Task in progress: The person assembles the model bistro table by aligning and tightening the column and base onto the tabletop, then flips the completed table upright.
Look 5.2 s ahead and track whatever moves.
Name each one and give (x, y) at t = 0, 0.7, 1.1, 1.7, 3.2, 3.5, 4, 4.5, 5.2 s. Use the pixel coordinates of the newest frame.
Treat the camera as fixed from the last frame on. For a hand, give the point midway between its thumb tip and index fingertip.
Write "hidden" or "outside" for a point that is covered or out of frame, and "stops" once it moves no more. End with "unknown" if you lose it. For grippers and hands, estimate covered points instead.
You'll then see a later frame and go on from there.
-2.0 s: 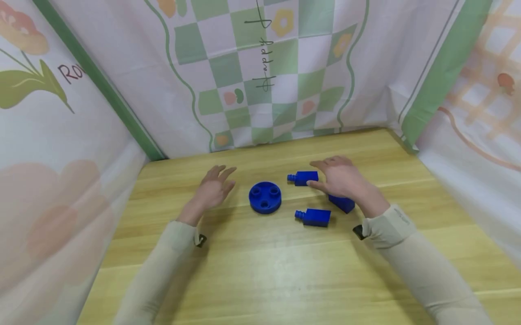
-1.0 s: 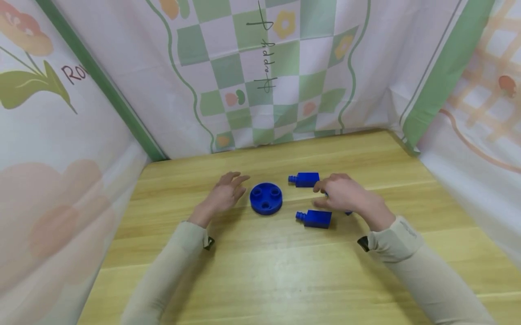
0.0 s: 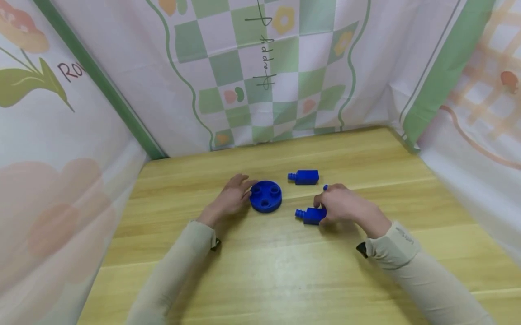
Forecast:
blue threaded table leg: (313, 216) (314, 216) (311, 211) (307, 203) (283, 189) (278, 188) (270, 188) (269, 187) (264, 190)
right hand: (329, 217) (334, 218) (327, 210) (319, 200) (294, 187) (284, 186) (275, 185) (273, 183) (271, 188)

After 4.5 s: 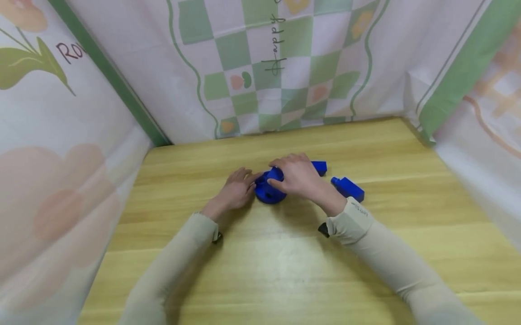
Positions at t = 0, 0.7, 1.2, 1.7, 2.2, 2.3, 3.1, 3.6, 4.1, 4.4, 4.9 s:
blue threaded table leg: (275, 179) (270, 182) (270, 183) (270, 184) (268, 187) (268, 186) (266, 183) (268, 183) (270, 186) (270, 188) (267, 190)
right hand: (279, 174) (277, 179) (277, 182) (282, 184) (274, 186) (275, 185) (276, 181) (279, 182) (281, 187) (281, 191) (275, 190)

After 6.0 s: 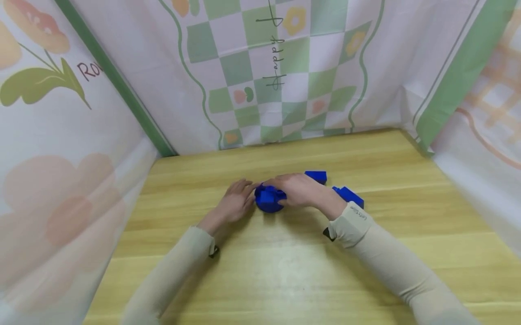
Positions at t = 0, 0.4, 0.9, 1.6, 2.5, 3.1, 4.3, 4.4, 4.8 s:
blue threaded table leg: (270, 199) (268, 198) (267, 198) (264, 195) (263, 189) stops
left hand: (267, 190) (270, 195) (274, 197) (275, 196) (273, 190) (272, 188) (269, 184) stops
right hand: (281, 194) (290, 188) (299, 184) (305, 181) (320, 175) (327, 177) (328, 178) (327, 176) (322, 171)

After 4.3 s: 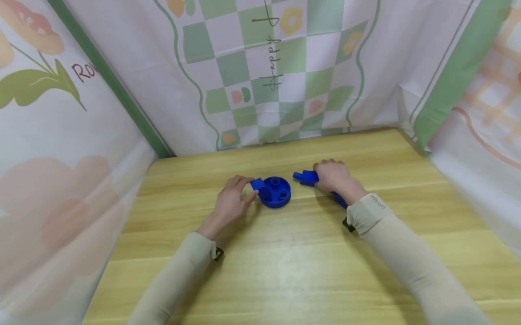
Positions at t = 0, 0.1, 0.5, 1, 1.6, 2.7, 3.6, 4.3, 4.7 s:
blue threaded table leg: (308, 178) (307, 177) (306, 172) (305, 170) (299, 170) (287, 179) (282, 181) (286, 183) (283, 186)
right hand: (326, 178) (324, 176) (320, 170) (316, 164) (309, 164) (294, 175) (293, 178) (295, 182) (294, 186)

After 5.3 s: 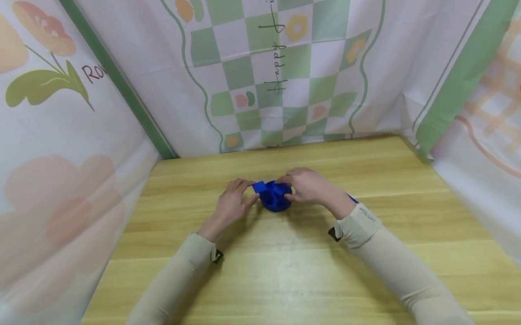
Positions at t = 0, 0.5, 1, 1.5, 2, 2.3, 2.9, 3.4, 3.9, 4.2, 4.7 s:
blue threaded table leg: (261, 190) (262, 190) (262, 190) (262, 190) (262, 190) (262, 189) (262, 188) (263, 186) (263, 182) (261, 178) (262, 175)
left hand: (268, 189) (268, 189) (268, 189) (268, 188) (268, 189) (267, 188) (267, 185) (270, 187) (270, 182) (269, 177) (268, 175)
right hand: (291, 190) (287, 185) (294, 184) (298, 188) (297, 192) (297, 192) (301, 188) (304, 187) stops

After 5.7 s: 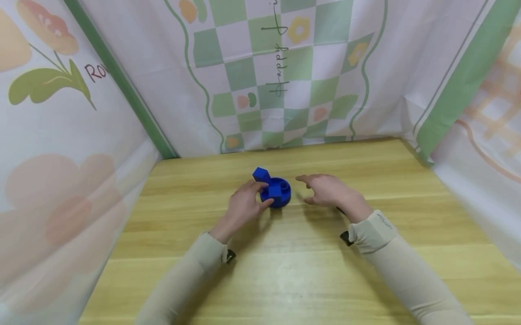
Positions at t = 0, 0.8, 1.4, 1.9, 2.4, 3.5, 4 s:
blue threaded table leg: (262, 177) (265, 175) (269, 171) (274, 171) stops
blue threaded table leg: (275, 192) (273, 191) (269, 188) (267, 188) stops
blue threaded table leg: hidden (348, 211) (348, 211) (348, 211) (348, 211) (342, 201) (334, 197)
left hand: (281, 193) (282, 193) (278, 190) (276, 187) (275, 187) stops
right hand: (311, 189) (317, 190) (325, 190) (338, 193) (352, 201) (361, 204) (350, 193)

